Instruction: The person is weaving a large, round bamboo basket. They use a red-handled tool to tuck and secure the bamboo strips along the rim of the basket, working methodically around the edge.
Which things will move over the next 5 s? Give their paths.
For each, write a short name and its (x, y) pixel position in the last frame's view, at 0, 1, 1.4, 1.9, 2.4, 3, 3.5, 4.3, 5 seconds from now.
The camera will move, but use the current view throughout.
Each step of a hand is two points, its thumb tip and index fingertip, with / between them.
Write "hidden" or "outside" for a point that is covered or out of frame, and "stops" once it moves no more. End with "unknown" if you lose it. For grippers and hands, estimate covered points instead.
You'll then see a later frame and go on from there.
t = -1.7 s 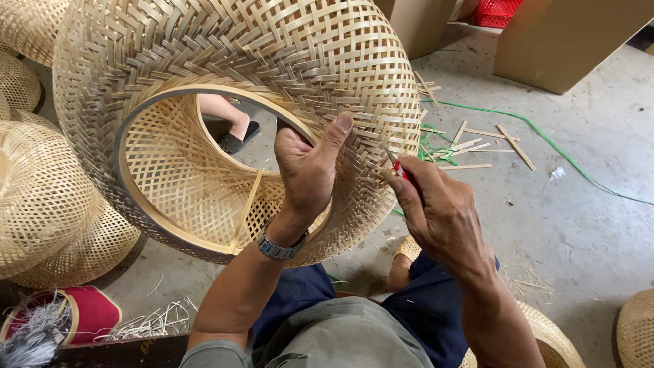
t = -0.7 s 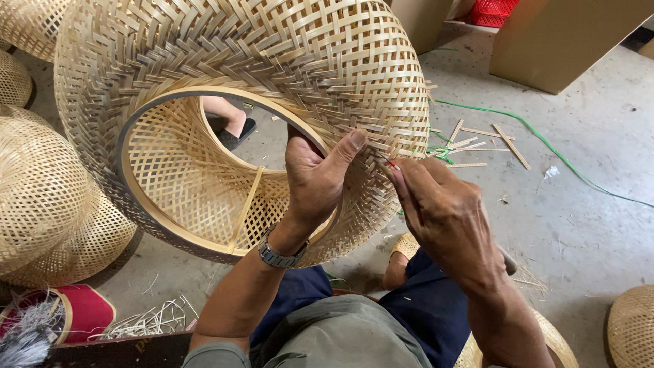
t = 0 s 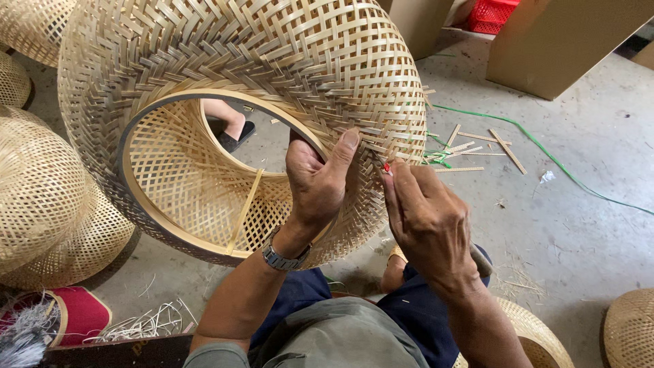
large woven bamboo basket: (242, 112) (246, 116) (247, 115) (244, 115) (248, 115) (249, 114) (250, 115) (261, 108) (248, 112)
red-handled knife: (388, 170) (410, 185) (413, 183) (395, 175) (398, 171) (405, 184) (412, 183) (422, 170) (404, 171)
left hand: (353, 135)/(359, 131) (354, 140)/(357, 165) (353, 137)/(345, 173) (361, 142)/(350, 179) (361, 144)/(355, 179) (359, 143)/(363, 144) (359, 145)/(367, 150) (354, 118)/(343, 109) (363, 141)/(365, 151)
right hand: (384, 180)/(393, 167) (371, 178)/(385, 159) (403, 182)/(400, 152) (390, 182)/(394, 175) (393, 179)/(405, 183) (389, 184)/(399, 170) (375, 179)/(388, 158) (421, 170)/(411, 144) (392, 177)/(405, 142)

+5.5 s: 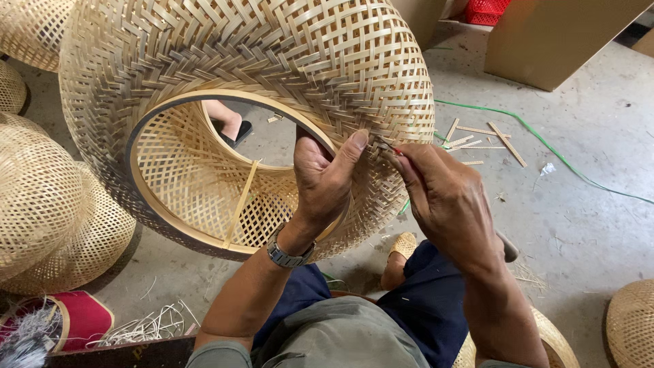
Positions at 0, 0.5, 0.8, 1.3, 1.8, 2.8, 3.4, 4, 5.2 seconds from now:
large woven bamboo basket: (246, 110) (247, 112) (256, 113) (257, 114) (267, 118) (313, 127) (282, 104) (266, 116) (251, 112)
red-handled knife: (401, 155) (394, 166) (415, 173) (416, 173) (421, 161) (463, 171) (430, 211) (418, 192) (414, 169)
left hand: (361, 138)/(350, 150) (357, 137)/(356, 142) (362, 139)/(359, 134) (346, 139)/(357, 152) (362, 134)/(355, 145) (327, 79)/(364, 120) (330, 52)/(324, 41) (329, 81)/(318, 76) (359, 136)/(357, 127)
right hand: (396, 161)/(397, 152) (387, 175)/(393, 155) (378, 170)/(393, 139) (379, 171)/(391, 146) (415, 166)/(421, 136) (422, 165)/(457, 123) (392, 208)/(430, 164) (386, 172)/(404, 154) (405, 172)/(405, 162)

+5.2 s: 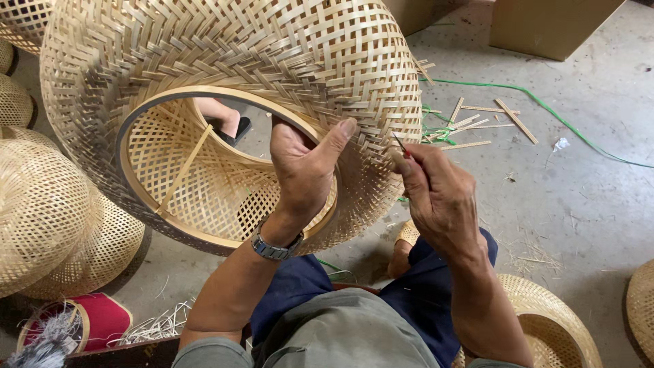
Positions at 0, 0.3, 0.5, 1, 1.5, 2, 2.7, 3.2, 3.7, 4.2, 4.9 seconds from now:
large woven bamboo basket: (231, 106) (229, 105) (227, 106) (229, 107) (231, 105) (231, 105) (230, 109) (232, 108) (234, 108) (233, 107) (245, 111)
red-handled knife: (408, 156) (398, 162) (393, 160) (395, 159) (392, 160) (412, 175) (422, 173) (393, 165) (391, 163) (415, 182) (413, 169)
left hand: (347, 125)/(344, 115) (354, 128)/(352, 122) (352, 129)/(348, 122) (363, 139)/(362, 141) (361, 136)/(355, 123) (362, 142)/(359, 135) (353, 137)/(345, 154) (355, 144)/(354, 146) (356, 143)/(345, 154) (354, 143)/(354, 141) (326, 133)/(326, 114)
right hand: (399, 160)/(399, 149) (393, 170)/(396, 153) (391, 168)/(395, 154) (391, 166)/(397, 161) (389, 167)/(395, 154) (374, 171)/(385, 145) (411, 171)/(414, 159) (395, 177)/(404, 174) (391, 174)/(400, 164) (386, 174)/(388, 151) (377, 171)/(388, 148)

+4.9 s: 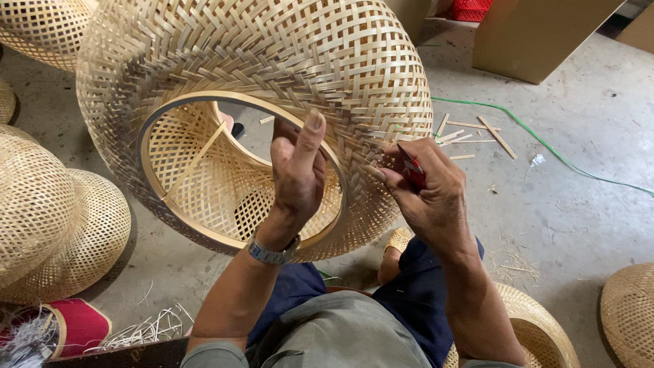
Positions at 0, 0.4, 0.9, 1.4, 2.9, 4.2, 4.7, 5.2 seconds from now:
red-handled knife: (413, 171) (415, 162) (399, 159) (400, 157) (387, 160) (405, 163) (403, 159) (399, 160)
left hand: (329, 136)/(329, 119) (344, 108)/(343, 113) (345, 105)/(346, 133) (344, 95)/(340, 119) (354, 116)/(356, 110) (353, 135)/(330, 124) stops
right hand: (379, 173)/(390, 151) (414, 165)/(411, 141) (396, 165)/(398, 155) (392, 165)/(400, 144) (375, 170)/(379, 137) (368, 164)/(381, 131) (367, 160)/(376, 126) (363, 163)/(374, 136)

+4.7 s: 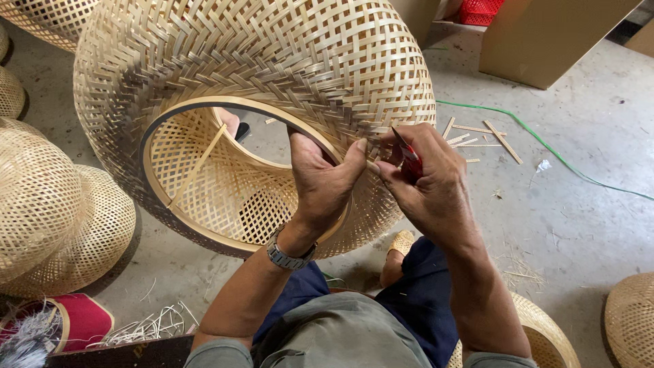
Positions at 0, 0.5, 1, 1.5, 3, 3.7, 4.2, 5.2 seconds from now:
large woven bamboo basket: (254, 114) (259, 113) (260, 113) (260, 117) (262, 122) (254, 125) (255, 125) (243, 125)
red-handled knife: (411, 162) (407, 163) (406, 151) (399, 155) (415, 163) (392, 157) (392, 158) (426, 182)
left hand: (363, 142)/(341, 127) (362, 138)/(341, 124) (364, 128)/(341, 113) (367, 136)/(343, 127) (352, 105)/(340, 88) (357, 121)/(341, 113) (358, 126)/(343, 120) (360, 129)/(341, 112)
right hand: (375, 163)/(384, 129) (371, 166)/(383, 138) (401, 165)/(407, 127) (394, 163)/(401, 136) (402, 160)/(407, 127) (388, 163)/(393, 162) (390, 167)/(396, 168) (386, 179)/(403, 153)

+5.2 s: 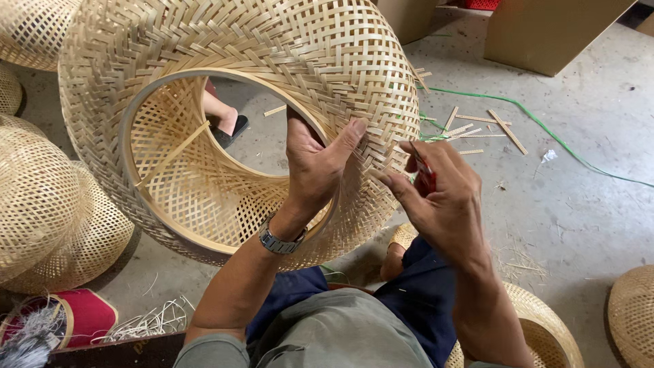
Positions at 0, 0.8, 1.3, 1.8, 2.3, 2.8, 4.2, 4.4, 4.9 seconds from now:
large woven bamboo basket: (239, 121) (244, 122) (273, 125) (260, 100) (212, 116) (224, 117) stops
red-handled knife: (426, 177) (408, 168) (411, 162) (410, 150) (403, 146) (387, 150) (389, 155) (389, 155) (377, 173)
left hand: (358, 124)/(339, 106) (359, 136)/(335, 143) (330, 77)/(318, 61) (319, 85)/(301, 60) (321, 97)/(296, 86) (336, 110)/(296, 77) (346, 133)/(341, 122) (356, 138)/(350, 130) (344, 135)/(327, 123)
right hand: (385, 174)/(402, 147) (372, 168)/(384, 146) (374, 165)/(391, 142) (404, 160)/(413, 124) (398, 150)/(400, 136) (387, 157)/(387, 144) (391, 160)/(389, 155) (389, 162)/(390, 158) (372, 191)/(383, 153)

